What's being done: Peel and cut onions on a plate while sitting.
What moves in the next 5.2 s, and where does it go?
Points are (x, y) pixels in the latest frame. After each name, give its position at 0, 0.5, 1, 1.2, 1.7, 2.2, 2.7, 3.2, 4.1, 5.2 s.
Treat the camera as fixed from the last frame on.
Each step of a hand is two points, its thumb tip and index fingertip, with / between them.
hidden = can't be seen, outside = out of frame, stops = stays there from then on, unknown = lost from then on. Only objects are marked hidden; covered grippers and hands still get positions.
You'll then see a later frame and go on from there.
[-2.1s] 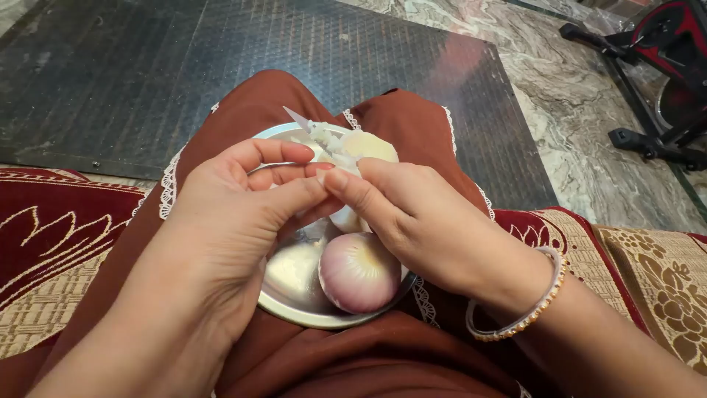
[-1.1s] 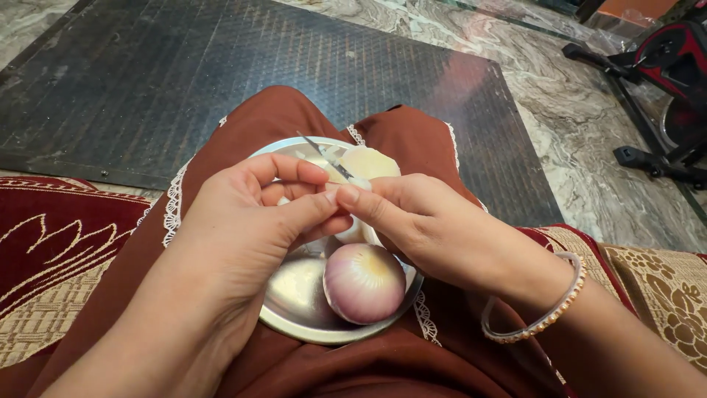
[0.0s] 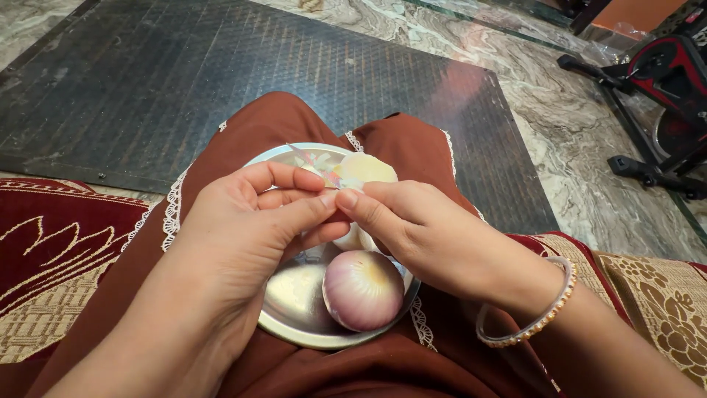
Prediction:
small knife with black handle: (340, 184) (335, 187) (344, 187) (340, 187) (358, 194) (339, 193) (350, 186) (365, 197) (357, 181) (355, 183)
thin white onion slice: (330, 190) (330, 192) (332, 193) (334, 195) (332, 193) (330, 196) (305, 210) (321, 174) (348, 184) (339, 193)
left hand: (327, 193)/(324, 188) (328, 190)/(324, 186) (334, 192)/(330, 194) (331, 192)/(328, 193) (330, 195)/(324, 191) (332, 196)/(332, 191) (305, 211)/(339, 174) (347, 188)/(327, 162) (338, 189)/(352, 203) (328, 184)/(345, 193)
right hand: (345, 201)/(337, 227) (349, 198)/(345, 236) (345, 203)/(340, 229) (347, 207)/(346, 238) (342, 213)/(343, 236) (344, 212)/(340, 233) (351, 201)/(339, 226) (341, 233)/(340, 238) (352, 207)/(343, 221) (353, 202)/(338, 225)

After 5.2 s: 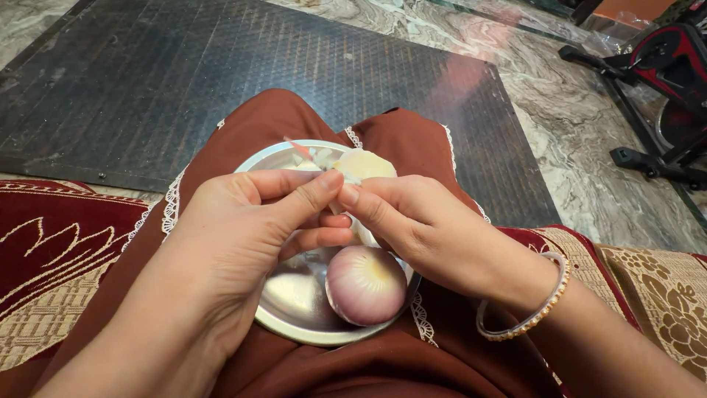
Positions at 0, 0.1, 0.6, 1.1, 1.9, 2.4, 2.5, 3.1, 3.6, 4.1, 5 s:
small knife with black handle: (351, 180) (354, 179) (350, 183) (358, 191) (359, 206) (349, 203) (350, 194) (354, 208) (354, 211) (358, 198) (343, 178)
thin white onion slice: (336, 190) (336, 195) (341, 196) (351, 192) (348, 206) (342, 197) (343, 191) (345, 195) (342, 198) (338, 197) (328, 182)
left hand: (324, 181)/(342, 190) (320, 176)/(345, 190) (333, 176)/(351, 184) (334, 184)/(352, 206) (351, 193)/(338, 207) (339, 183)/(334, 196) (330, 181)/(336, 194) (339, 201)/(330, 219) (334, 195)/(329, 209) (323, 199)/(339, 208) (312, 183)/(339, 191)
right hand: (349, 199)/(335, 223) (349, 198)/(339, 216) (355, 193)/(334, 213) (346, 209)/(344, 219) (343, 228)/(335, 213) (332, 217)/(338, 225) (336, 209)/(343, 220) (335, 225)/(331, 211) (331, 220)/(331, 222) (339, 219)/(361, 224) (340, 197)/(330, 205)

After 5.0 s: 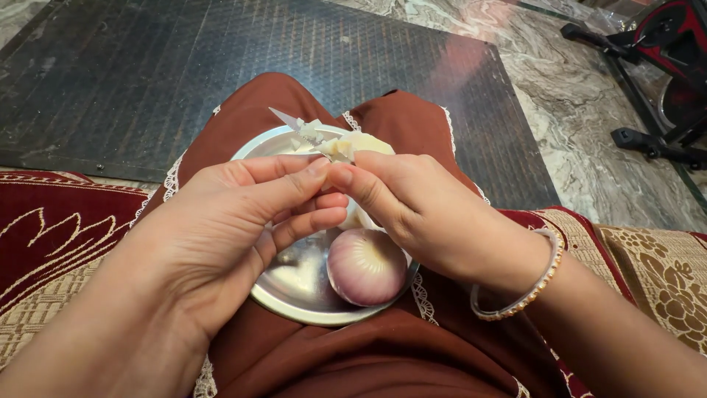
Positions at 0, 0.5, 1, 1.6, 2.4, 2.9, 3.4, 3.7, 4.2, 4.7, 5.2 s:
small knife with black handle: (345, 158) (341, 159) (359, 173) (343, 155) (356, 161) (350, 171) (346, 168) (341, 159) (344, 164) (345, 158) (334, 159)
thin white onion slice: (329, 163) (330, 163) (343, 179) (328, 163) (344, 176) (343, 178) (335, 168) (327, 162) stops
left hand: (313, 163)/(341, 172) (321, 170)/(337, 163) (324, 182)/(339, 178) (316, 167)/(337, 166) (325, 174)/(342, 176) (326, 184)/(341, 182) (310, 171)/(335, 176) (308, 166)/(336, 165) (311, 168)/(336, 173) (302, 169)/(328, 168) (308, 170)/(326, 178)
right hand: (342, 177)/(332, 187) (349, 178)/(333, 202) (335, 203)/(378, 202) (343, 178)/(335, 188) (337, 196)/(369, 191) (342, 200)/(365, 203) (337, 187)/(360, 212) (340, 186)/(344, 209) (336, 189)/(346, 210) (339, 181)/(357, 199) (338, 180)/(352, 197)

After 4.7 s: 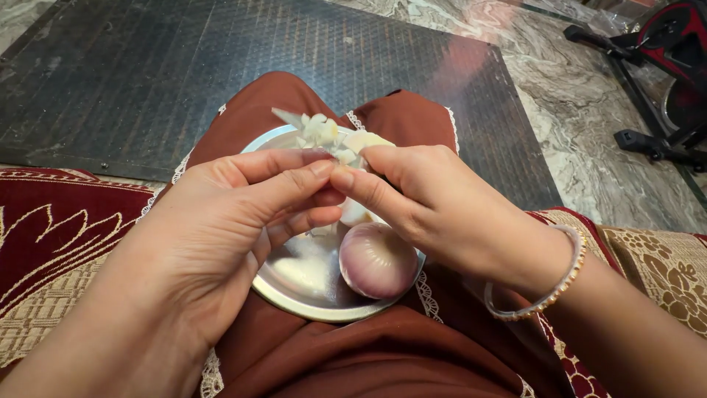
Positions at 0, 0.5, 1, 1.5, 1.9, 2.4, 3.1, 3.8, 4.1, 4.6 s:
small knife with black handle: (351, 158) (341, 159) (366, 162) (376, 166) (411, 159) (381, 153) (406, 148) (383, 142) (392, 124) (373, 152)
left hand: (309, 168)/(334, 168) (315, 169)/(332, 178) (300, 183)/(313, 166) (311, 191)/(317, 183) (311, 184)/(323, 172) (302, 166)/(309, 138) (318, 155)/(340, 139) (310, 166)/(309, 153) (340, 160)/(331, 132) (344, 159)/(342, 164)
right hand: (346, 180)/(363, 199) (345, 180)/(358, 197) (377, 127)/(374, 198) (346, 176)/(368, 190) (398, 185)/(396, 184) (372, 182)/(356, 181) (376, 176)/(373, 178) (356, 179)/(370, 174) (367, 152)/(368, 170) (341, 210)/(384, 188)

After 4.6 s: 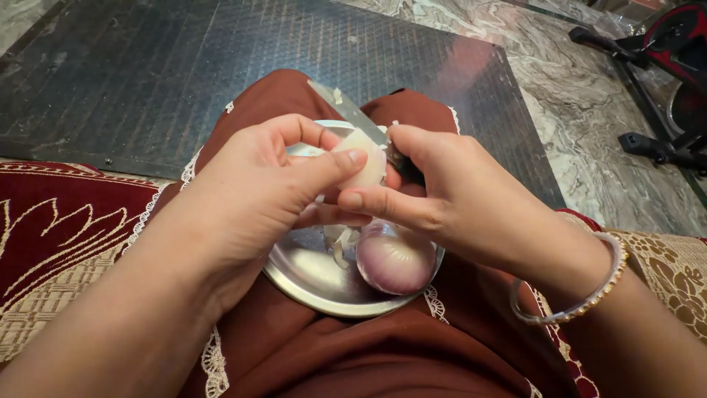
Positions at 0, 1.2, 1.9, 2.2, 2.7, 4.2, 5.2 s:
small knife with black handle: (384, 145) (369, 155) (381, 140) (373, 143) (367, 149) (376, 133) (373, 131)
peeled onion wedge: (360, 159) (353, 149) (354, 160) (352, 163) (348, 159) (348, 145) (340, 146)
left hand: (356, 151)/(353, 156) (340, 143)/(367, 161) (352, 146)/(365, 144) (350, 151)/(371, 152) (353, 151)/(368, 154) (331, 127)/(367, 156) (351, 156)/(349, 144)
right hand: (351, 203)/(395, 182) (351, 183)/(387, 188) (355, 194)/(405, 168) (352, 203)/(391, 168) (349, 193)/(376, 174) (380, 145)/(361, 157) (360, 149)/(389, 178)

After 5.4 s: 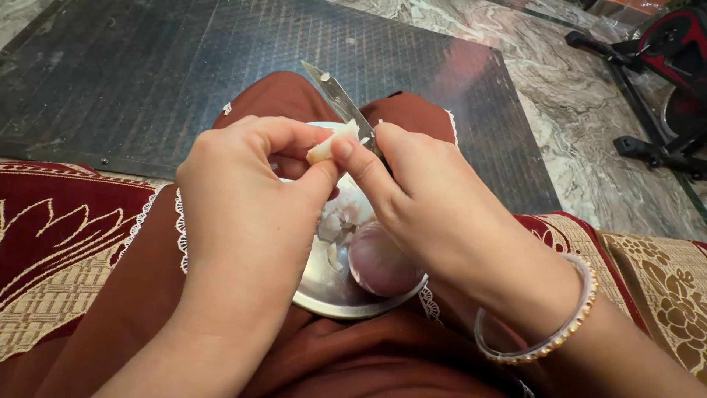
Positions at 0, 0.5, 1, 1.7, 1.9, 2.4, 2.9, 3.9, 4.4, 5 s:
small knife with black handle: (365, 130) (348, 133) (350, 143) (370, 139) (372, 125) (333, 146) (327, 140) (318, 121) (304, 140) (329, 133)
peeled onion wedge: (333, 143) (317, 141) (322, 143) (345, 144) (352, 139) (310, 157) (309, 162) (331, 169) (323, 175) (311, 155)
left hand: (338, 146)/(330, 136) (329, 148)/(306, 130) (331, 160)/(295, 129) (326, 131)/(365, 143) (337, 131)/(370, 141) (304, 139)/(337, 161) (306, 147)/(324, 154) (322, 141)/(340, 150) (316, 154)/(328, 163) (299, 144)/(323, 147)
right hand: (342, 146)/(382, 177) (331, 142)/(352, 177) (336, 151)/(370, 191) (365, 156)/(382, 204) (379, 137)/(418, 202) (345, 158)/(368, 231) (337, 165)/(359, 232) (322, 134)/(369, 189) (319, 142)/(369, 196) (335, 152)/(361, 199)

